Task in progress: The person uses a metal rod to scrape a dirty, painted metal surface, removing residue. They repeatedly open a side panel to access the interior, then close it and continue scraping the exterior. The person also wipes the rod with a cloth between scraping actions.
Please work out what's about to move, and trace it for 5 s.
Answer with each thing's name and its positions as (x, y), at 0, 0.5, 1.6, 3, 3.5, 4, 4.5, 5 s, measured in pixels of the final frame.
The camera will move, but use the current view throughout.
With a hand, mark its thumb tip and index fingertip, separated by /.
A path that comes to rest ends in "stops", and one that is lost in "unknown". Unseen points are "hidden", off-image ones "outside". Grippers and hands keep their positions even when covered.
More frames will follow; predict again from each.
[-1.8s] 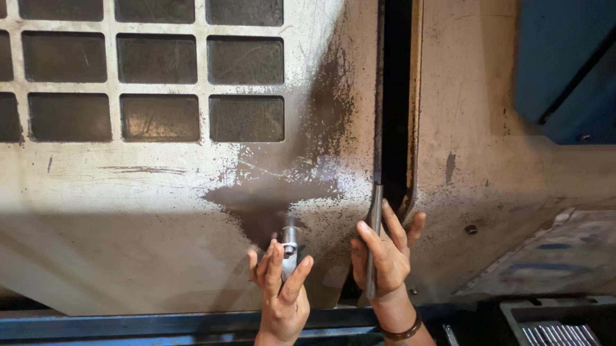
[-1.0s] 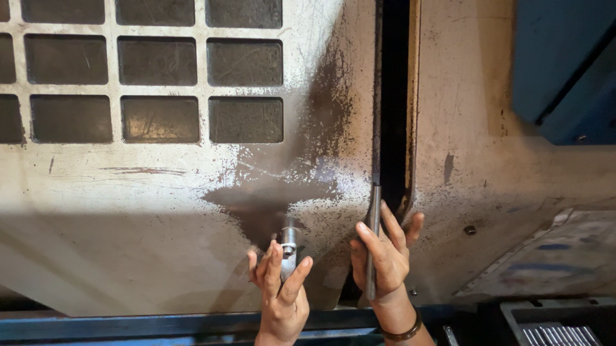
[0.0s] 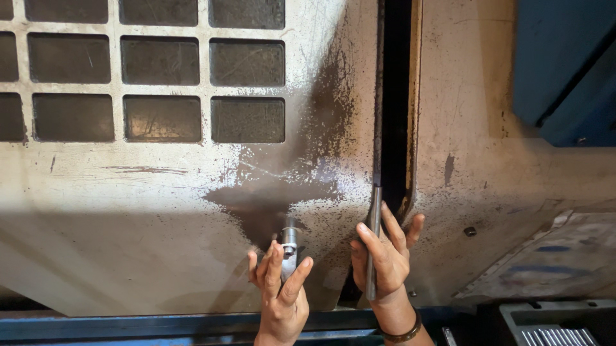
left hand: (298, 273)/(311, 263) (299, 272)/(311, 264) (299, 272)/(311, 263) (297, 273)/(310, 263) (296, 274)/(311, 264) (296, 275)/(311, 264) (295, 274)/(309, 263) (286, 270)/(300, 261)

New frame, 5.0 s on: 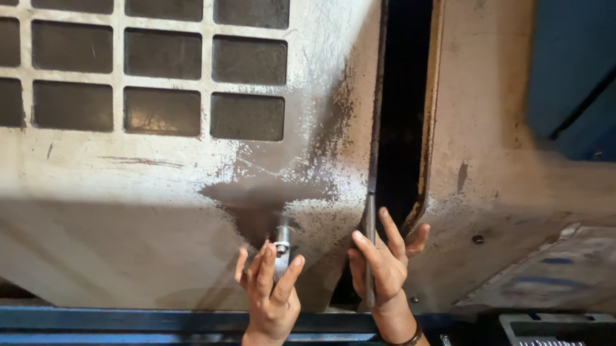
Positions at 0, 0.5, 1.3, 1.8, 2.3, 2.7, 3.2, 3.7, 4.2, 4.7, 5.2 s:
sliding machine door with window grid: (205, 149) (157, 142) (112, 138) (109, 136) (110, 145) (107, 144) (108, 142) (118, 142) (115, 145) (112, 144) (114, 136)
dull steel rod: (371, 250) (382, 262) (407, 284) (348, 198) (297, 140) (313, 132) (309, 127) hidden hidden hidden (285, 128)
shiny machined steel rod: hidden hidden hidden hidden hidden (296, 148) hidden hidden hidden hidden (281, 140)
left hand: (286, 269)/(301, 260) (250, 265)/(263, 254) (220, 273)/(233, 252) (219, 273)/(232, 251) (218, 270)/(230, 253) (220, 266)/(232, 252) (222, 266)/(234, 252) (224, 262)/(239, 248) (226, 262)/(238, 249) (222, 265)/(235, 249) (213, 265)/(226, 243)
right hand: (353, 246)/(356, 232) (363, 256)/(360, 243) (372, 277)/(370, 254) (335, 170)/(321, 170) (290, 131)/(279, 130) (341, 126)/(319, 126) (322, 116)/(294, 121) (289, 143)/(296, 129) (304, 130)/(290, 126) (294, 131)/(291, 126) (268, 137)/(290, 125)

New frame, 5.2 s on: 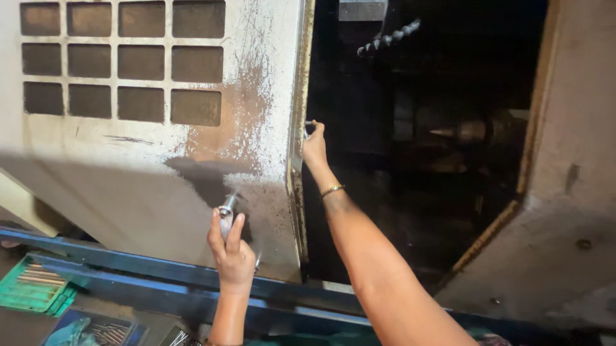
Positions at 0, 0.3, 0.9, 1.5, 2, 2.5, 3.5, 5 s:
sliding machine door with window grid: (167, 133) (166, 123) (168, 135) (247, 133) (223, 136) (295, 156) stops
shiny machined steel rod: (306, 135) (311, 151) outside outside (441, 226) (372, 311) hidden outside
left hand: (234, 237)/(241, 217) (228, 230)/(234, 211) (236, 240)/(240, 217) (304, 246)/(318, 230) (322, 255)/(332, 247) (301, 280)/(296, 264) (370, 336)/(366, 320) outside/(495, 343)
right hand: (294, 132)/(316, 120) (296, 154)/(306, 140) outside outside (384, 235)/(382, 207) (373, 315)/(365, 283) (365, 333)/(360, 319) outside

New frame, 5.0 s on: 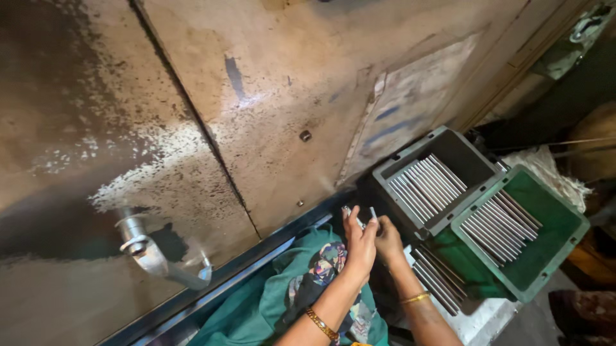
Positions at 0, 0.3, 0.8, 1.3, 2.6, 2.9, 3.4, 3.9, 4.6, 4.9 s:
shiny machined steel rod: (375, 221) (380, 213) (381, 231) (378, 239) (380, 213) (380, 220) (381, 224) (429, 152) (430, 172) (426, 169)
left hand: (373, 221)/(357, 207) (358, 212)/(366, 210) (357, 206)/(368, 218) (362, 209)/(370, 223) (362, 213)/(356, 204) (361, 213)/(362, 203) (365, 214)/(371, 204) (415, 230)/(410, 201) (408, 227)/(407, 209) (407, 228)/(405, 212)
right hand: (367, 225)/(373, 224) (362, 222)/(373, 217) (385, 233)/(381, 234) (381, 241)/(382, 247) (370, 222)/(375, 221) (371, 224)/(374, 224) (376, 233)/(380, 232) (426, 155)/(425, 147) (434, 170)/(429, 164) (426, 173)/(420, 160)

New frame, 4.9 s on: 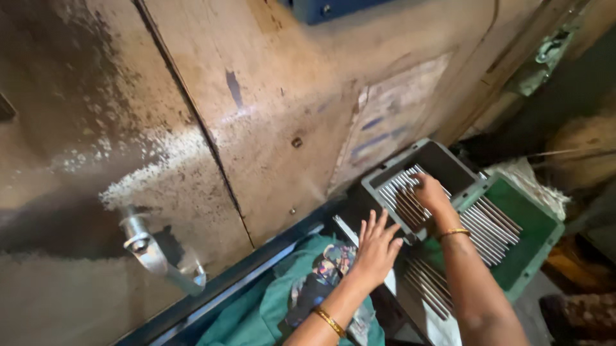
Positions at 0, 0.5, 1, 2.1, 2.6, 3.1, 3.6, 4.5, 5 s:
smooth steel rod: hidden hidden hidden hidden hidden (415, 267) (421, 270) (359, 265) (383, 248)
floral cloth rag: (324, 279) (324, 279) (313, 295) (326, 291) (339, 280) (339, 280) (339, 280) (350, 301) (340, 298)
left hand: (400, 241)/(397, 225) (385, 298)/(390, 276) (299, 280)/(301, 273) (328, 288)/(328, 253) (411, 289)/(407, 249) (410, 302)/(409, 272) (408, 290)/(412, 273) (371, 292)/(353, 261) (355, 298)/(345, 271)
right hand: (417, 188)/(410, 176) (386, 217)/(383, 198) (351, 274)/(337, 222) (325, 341)/(307, 286) (402, 281)/(396, 255) (410, 275)/(410, 273) (410, 274)/(408, 260) (362, 271)/(356, 256) (398, 242)/(398, 227)

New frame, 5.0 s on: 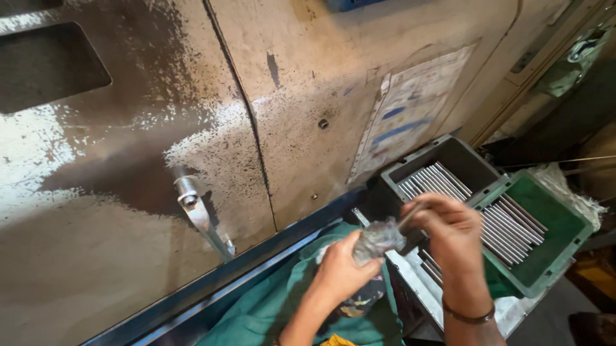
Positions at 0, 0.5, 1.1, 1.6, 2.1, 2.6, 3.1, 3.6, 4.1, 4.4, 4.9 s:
smooth steel rod: (406, 219) (322, 224) (379, 229) (397, 161) (293, 187) (244, 248) (247, 238) (263, 217) (300, 179) (314, 167) (271, 157)
floral cloth rag: (366, 261) (351, 270) (360, 271) (358, 269) (312, 295) (312, 295) (312, 295) (312, 295) (312, 295) hidden hidden
left hand: (379, 263)/(370, 240) (342, 230)/(348, 231) (383, 259)/(369, 245) (404, 258)/(367, 216) (286, 262)/(264, 237) (227, 342)/(221, 332) (280, 324)/(272, 316) (258, 311)/(249, 309) (202, 233)/(177, 224) (213, 217)/(216, 184) (214, 219)/(216, 184)
right hand: (421, 212)/(421, 198) (369, 275)/(369, 268) (379, 214)/(373, 214) (451, 119)/(424, 127) (327, 137)/(297, 138) (257, 209)/(232, 188) (241, 202)/(226, 152) (275, 206)/(231, 176) (293, 176)/(254, 154) (294, 159)/(283, 122) (244, 151)/(245, 110)

